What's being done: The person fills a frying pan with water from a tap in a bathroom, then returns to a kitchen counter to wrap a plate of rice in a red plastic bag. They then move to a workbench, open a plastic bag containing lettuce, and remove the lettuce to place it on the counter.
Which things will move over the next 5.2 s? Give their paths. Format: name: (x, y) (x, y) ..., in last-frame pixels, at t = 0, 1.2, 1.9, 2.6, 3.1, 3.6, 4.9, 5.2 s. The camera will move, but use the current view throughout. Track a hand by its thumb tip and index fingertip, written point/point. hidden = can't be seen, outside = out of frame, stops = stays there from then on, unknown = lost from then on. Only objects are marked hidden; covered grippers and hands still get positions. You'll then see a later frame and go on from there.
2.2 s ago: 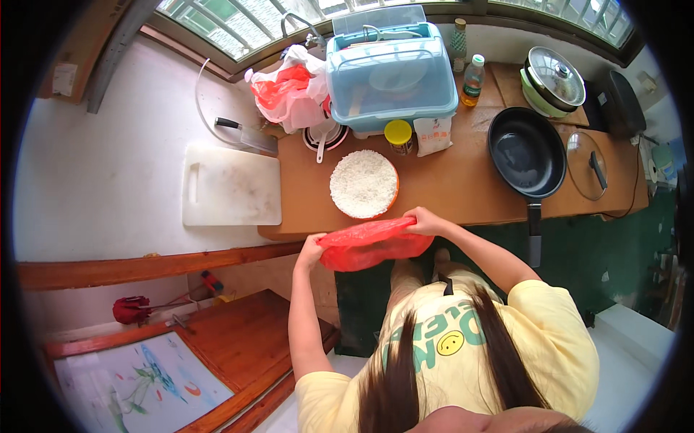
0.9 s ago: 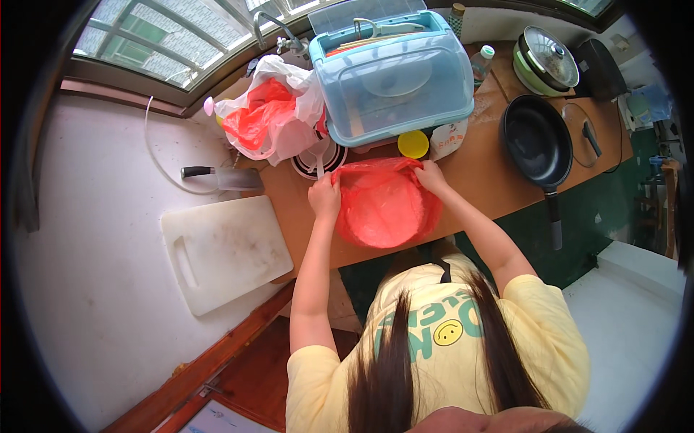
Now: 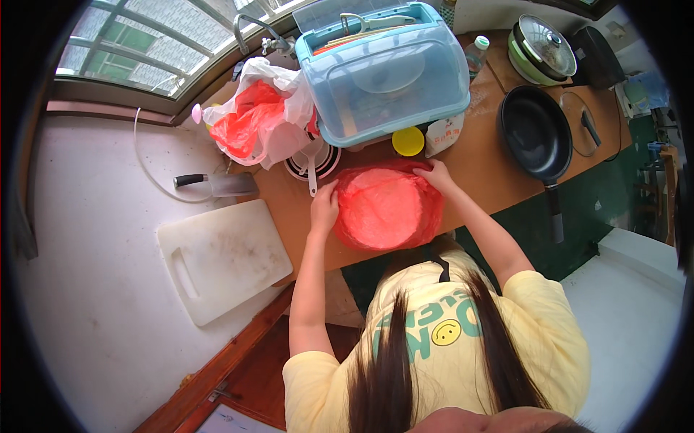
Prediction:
left hand: (338, 193)/(335, 181) (333, 237)/(334, 232) (319, 232)/(340, 223) (348, 261)/(351, 265) (545, 249)/(540, 245) (589, 209)/(584, 205) (629, 178)/(625, 172) (650, 163)/(647, 159)
right hand: (414, 171)/(421, 162) (437, 194)/(432, 191) (418, 194)/(404, 202) (528, 257)/(521, 257) (549, 286)/(548, 286) (577, 295)/(574, 297) (624, 235)/(622, 237) (619, 251)/(619, 250)

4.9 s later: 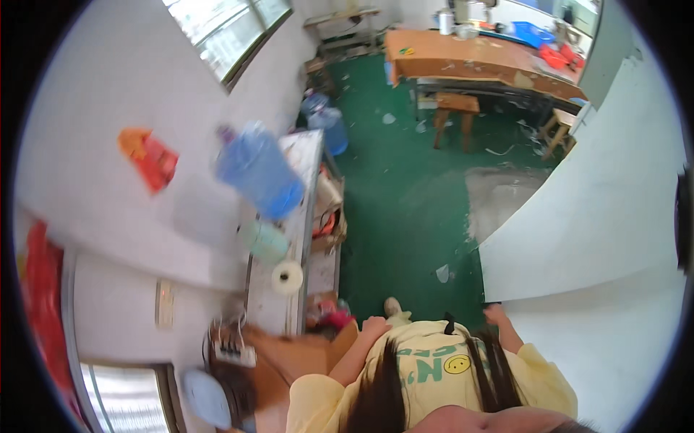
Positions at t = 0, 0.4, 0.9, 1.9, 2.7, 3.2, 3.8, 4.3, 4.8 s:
left hand: (385, 333)/(375, 333) (377, 231)/(369, 234) (360, 220)/(353, 224) (507, 133)/(506, 133) (574, 118)/(573, 119) (564, 129)/(560, 129) (597, 108)/(595, 109) (594, 107)/(593, 108) (568, 62)/(564, 59)
right hand: (475, 312)/(476, 314) (490, 326)/(488, 331) (475, 169)/(476, 172) (539, 183)/(539, 188) (623, 96)/(623, 96) (621, 150)/(621, 153) (615, 152)/(615, 155) (623, 157)/(624, 158) (612, 133)/(613, 135)

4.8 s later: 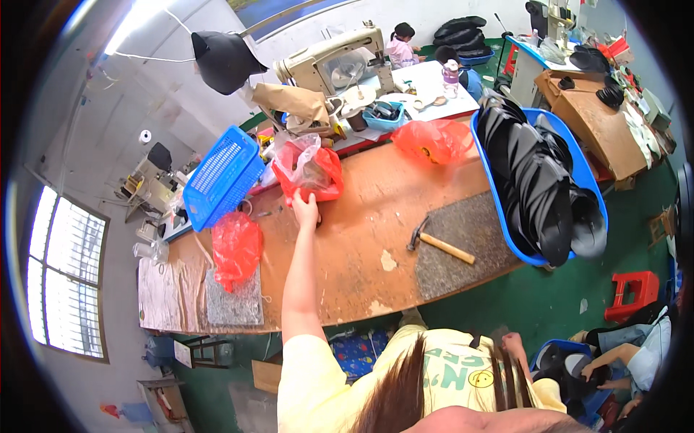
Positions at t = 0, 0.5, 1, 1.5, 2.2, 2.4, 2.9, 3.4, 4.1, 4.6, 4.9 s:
red printed grocery bag: (311, 173) (318, 183) (323, 186) (345, 197) stops
clear plastic bag: (303, 159) (305, 165) (347, 193) (367, 236) (357, 226) (349, 227) (352, 242) (357, 234) (377, 246) (403, 250) (418, 259)
bunch of green lettuce: hidden hidden (336, 187) (360, 226) (356, 221) (350, 217) (354, 239) (361, 222) (374, 244) (405, 253) (422, 259)
left hand: (312, 193)/(299, 188) (286, 155)/(282, 162) (316, 203)/(324, 216) (316, 247)/(325, 255) (339, 260)/(336, 260) (330, 267)/(329, 260) (344, 275)/(337, 269) (358, 250)/(359, 244) (365, 253)/(357, 235) (391, 262)/(387, 242) (396, 271)/(401, 265)
right hand: (502, 338)/(503, 340) (490, 339)/(493, 342) (400, 218)/(393, 209) (394, 240)/(390, 235) (376, 243)/(372, 234) (353, 235)/(354, 233) (341, 234)/(334, 229) (343, 230)/(342, 228) (380, 230)/(369, 220) (405, 252)/(402, 244) (426, 257)/(424, 250)

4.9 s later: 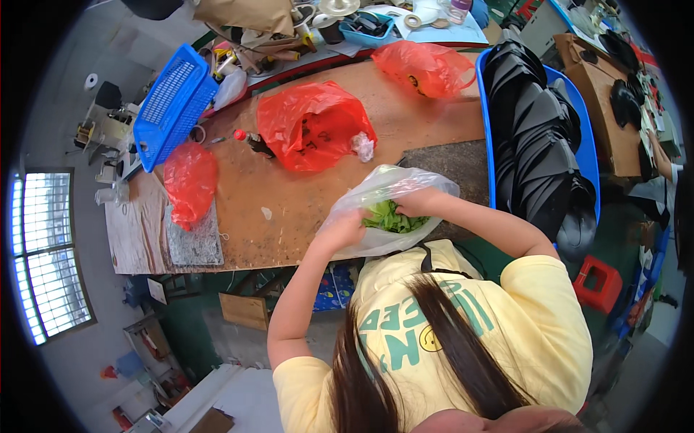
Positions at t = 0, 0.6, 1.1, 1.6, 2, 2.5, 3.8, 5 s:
clear plastic bag: (388, 212) (428, 214) (437, 217) (429, 218) (419, 217) (419, 217) (407, 204) (407, 204)
bunch of green lettuce: (393, 214) (435, 218) (442, 223) (438, 228) (438, 230) (435, 225) (413, 207) (406, 201)
left hand: (361, 227)/(368, 217) (425, 241)/(428, 206) (439, 239)/(436, 219) (432, 238)/(435, 209) (429, 234)/(430, 206) (425, 238)/(421, 205) (397, 219)/(399, 184) (385, 205)/(388, 197)
right hand: (398, 212)/(396, 202) (427, 236)/(429, 226) (440, 245)/(449, 240) (437, 248)/(450, 248) (442, 249)/(458, 251) (447, 235)/(458, 236) (440, 192)/(440, 189) (415, 201)/(404, 173)

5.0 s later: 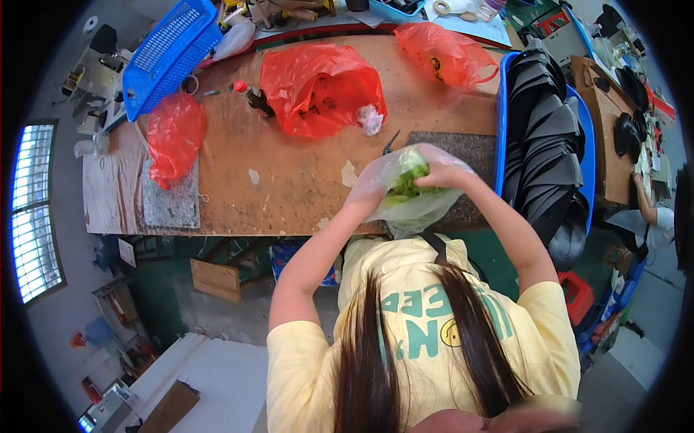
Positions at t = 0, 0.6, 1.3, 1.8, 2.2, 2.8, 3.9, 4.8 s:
clear plastic bag: (410, 186) (423, 191) (425, 192) (432, 197) (439, 187) (416, 185) (408, 188) (397, 178)
bunch of green lettuce: (409, 183) (424, 186) (426, 191) (431, 207) (449, 192) (421, 189) (403, 201) (399, 200)
left hand: (385, 184)/(388, 176) (394, 207)/(393, 189) (405, 212)/(407, 188) (420, 225)/(423, 193) (423, 195)/(430, 172) (404, 183)/(415, 162) (375, 214)/(374, 202) (375, 201)/(377, 192)
right hand: (420, 184)/(412, 154) (450, 195)/(440, 169) (438, 195)/(440, 170) (440, 204)/(436, 176) (451, 209)/(445, 179) (417, 208)/(423, 180) (410, 212)/(392, 197) (409, 219)/(404, 188)

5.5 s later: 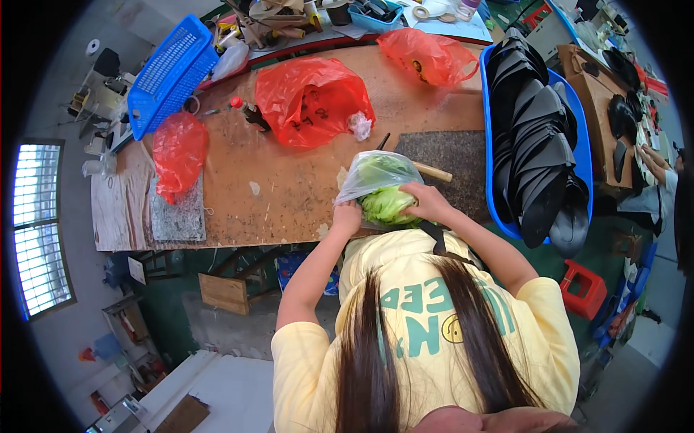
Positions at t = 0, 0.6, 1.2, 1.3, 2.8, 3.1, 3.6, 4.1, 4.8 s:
clear plastic bag: (382, 184) (390, 183) (383, 176) (377, 175) (322, 185) stops
bunch of green lettuce: (387, 204) (388, 186) (356, 169) (347, 163) (270, 144) (294, 141) (316, 167) (268, 167) hidden
left hand: (356, 214)/(359, 207) (390, 192)/(356, 159) (338, 168)/(318, 155) (330, 164)/(302, 151) (273, 172)/(273, 149) (272, 168)/(280, 149) (303, 178)/(318, 171) unknown
right hand: (406, 212)/(404, 187) (428, 207)/(412, 187) (417, 224)/(404, 198) (413, 225)/(399, 200) (250, 156)/(272, 120) (255, 174)/(257, 136) (328, 171)/(330, 151) (288, 186)/(286, 154) (366, 132)/(370, 120)

